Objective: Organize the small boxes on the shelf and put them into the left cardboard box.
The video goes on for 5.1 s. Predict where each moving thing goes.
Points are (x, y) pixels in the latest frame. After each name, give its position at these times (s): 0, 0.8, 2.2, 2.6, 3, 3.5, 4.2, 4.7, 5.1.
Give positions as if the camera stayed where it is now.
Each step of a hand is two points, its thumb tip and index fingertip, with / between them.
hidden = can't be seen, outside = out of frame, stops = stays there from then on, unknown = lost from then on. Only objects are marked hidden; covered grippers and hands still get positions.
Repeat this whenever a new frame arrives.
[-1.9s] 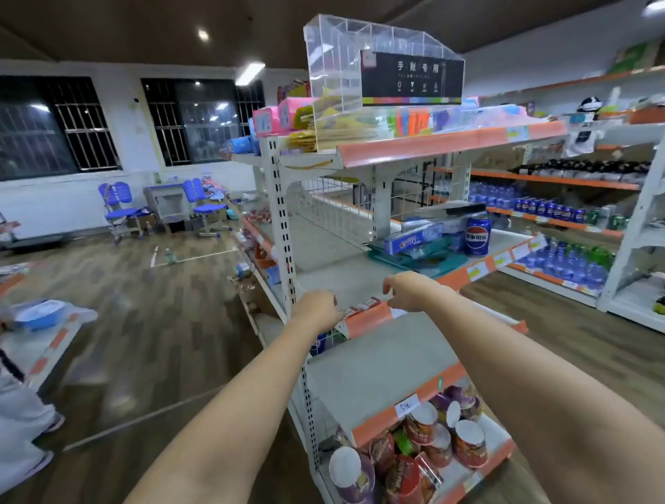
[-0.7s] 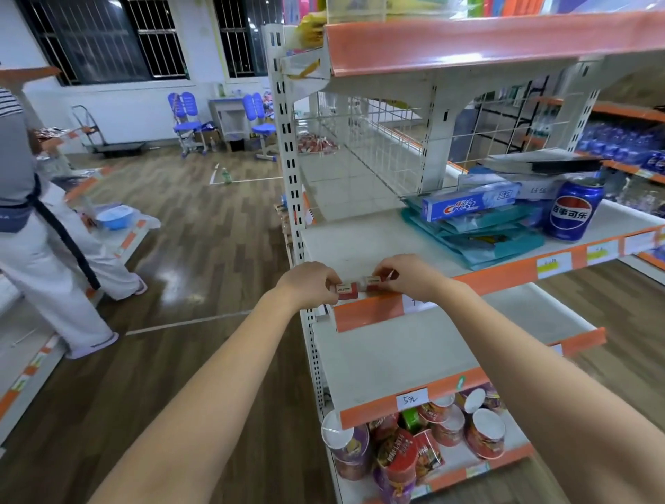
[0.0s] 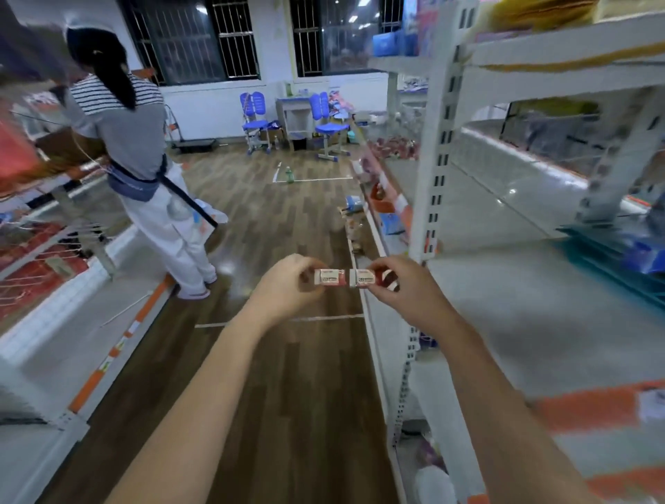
small red and white eraser box: (330, 277) (281, 180) (309, 110) (319, 105) (334, 104) (352, 106) (361, 110) stops
small red and white eraser box: (365, 277) (299, 179) (316, 109) (325, 104) (341, 103) (354, 108) (355, 114) stops
left hand: (324, 286)/(327, 267) (277, 185)/(281, 177) (306, 114)/(309, 109) (318, 108)/(320, 104) (332, 106)/(335, 103) (350, 109)/(353, 105) (360, 113)/(362, 108) stops
right hand: (367, 285)/(364, 268) (300, 183)/(298, 172) (318, 113)/(316, 106) (326, 107)/(326, 102) (341, 106)/(343, 103) (353, 109)/(356, 108) (354, 113)/(358, 115) (354, 115)/(356, 116) (357, 109)/(358, 110)

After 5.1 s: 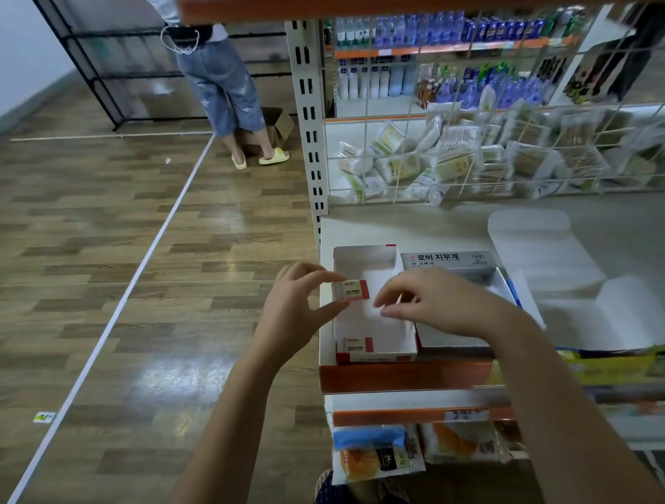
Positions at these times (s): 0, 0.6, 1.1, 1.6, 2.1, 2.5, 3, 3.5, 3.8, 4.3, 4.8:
small red and white eraser box: (350, 290) (391, 332) (394, 338) (397, 344) stops
left hand: (346, 300)/(343, 273) (399, 339)/(398, 315) (397, 340)/(391, 322) (397, 334)/(391, 334) (393, 337)/(389, 333) (400, 300)/(395, 298) (636, 302)/(619, 281) outside outside outside outside
right hand: (376, 309)/(369, 308) (398, 298)/(413, 313) (397, 299)/(412, 313) (397, 298)/(411, 315) (397, 300)/(412, 315) (405, 281)/(413, 301) (644, 304)/(645, 276) outside outside outside outside

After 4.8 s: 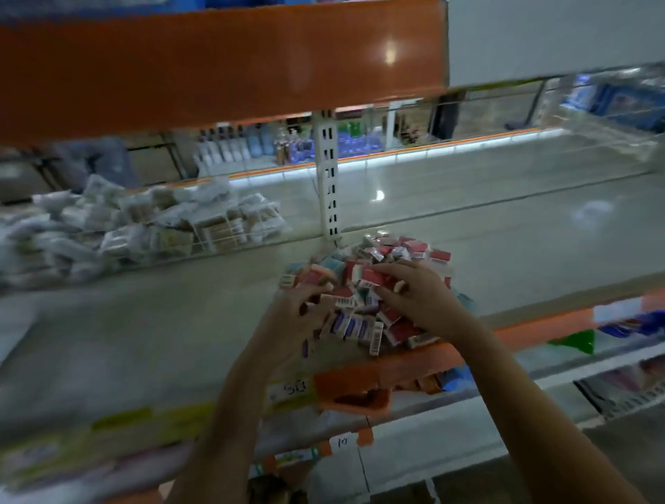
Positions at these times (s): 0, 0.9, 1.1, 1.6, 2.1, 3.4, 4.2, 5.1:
small red and white eraser box: (339, 301) outside outside outside outside outside outside outside
small red and white eraser box: (376, 279) outside outside outside outside hidden outside outside
left hand: (332, 295)/(338, 294) outside outside outside outside outside outside outside
right hand: (375, 285)/(367, 263) outside outside outside outside outside outside outside

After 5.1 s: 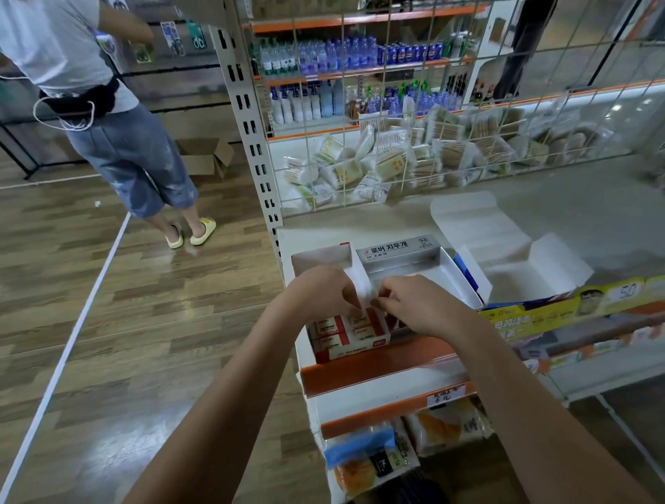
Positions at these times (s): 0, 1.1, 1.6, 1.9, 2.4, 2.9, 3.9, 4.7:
small red and white eraser box: hidden hidden hidden hidden outside outside outside (314, 300)
small red and white eraser box: hidden hidden hidden hidden outside outside outside (359, 292)
left hand: (359, 310)/(358, 307) outside outside outside outside outside outside (315, 314)/(305, 290)
right hand: (374, 295)/(380, 304) outside outside outside outside outside outside (358, 295)/(348, 282)

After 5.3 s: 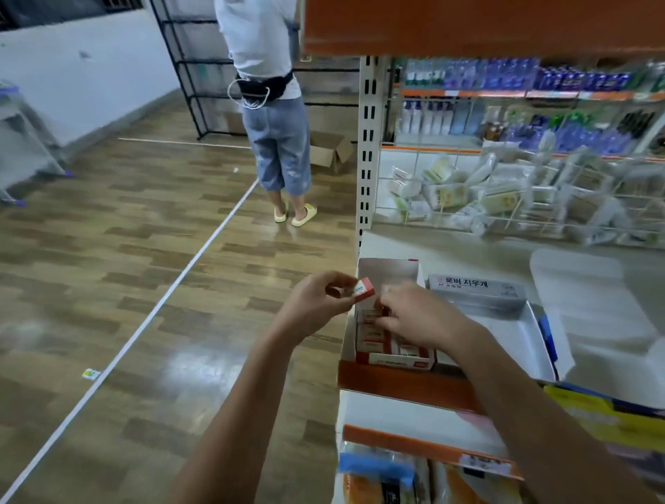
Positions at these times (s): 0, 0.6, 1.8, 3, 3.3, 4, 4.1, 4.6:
small red and white eraser box: (359, 290) (392, 302) hidden hidden hidden hidden hidden hidden
left hand: (359, 298)/(357, 279) (403, 302)/(397, 290) (586, 298)/(580, 279) outside outside outside outside outside
right hand: (369, 314)/(378, 314) (421, 317)/(427, 318) (591, 310)/(593, 283) outside outside outside outside outside

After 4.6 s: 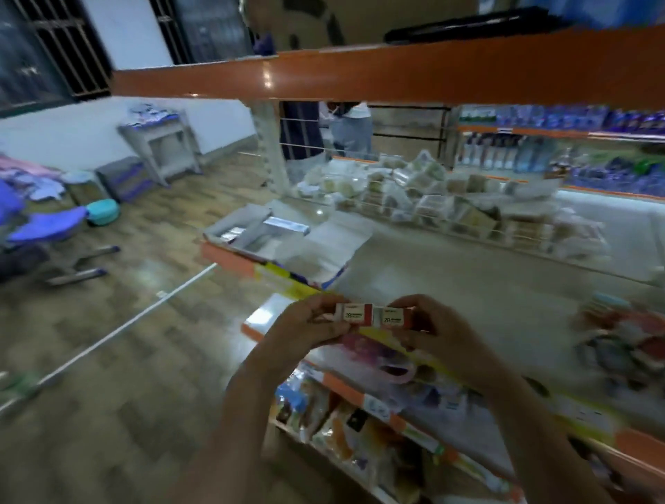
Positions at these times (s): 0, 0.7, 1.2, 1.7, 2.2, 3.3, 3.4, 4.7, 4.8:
small red and white eraser box: (354, 313) (194, 233) (200, 199) (211, 201) (243, 215) (255, 228) (257, 224) hidden hidden
small red and white eraser box: (392, 317) (238, 232) (238, 216) (242, 225) hidden (243, 226) (243, 226) hidden hidden
left hand: (348, 327)/(351, 302) (192, 236)/(197, 226) (196, 201)/(200, 193) (208, 203)/(212, 196) (243, 215)/(250, 207) (254, 223)/(262, 225) (255, 220)/(260, 221) (379, 287)/(396, 279) (418, 314)/(440, 303)
right hand: (391, 334)/(390, 310) (236, 238)/(231, 224) (237, 215)/(240, 208) (235, 226)/(243, 221) (248, 223)/(256, 226) (248, 227)/(247, 234) (248, 226)/(246, 234) (379, 294)/(403, 279) (419, 321)/(448, 305)

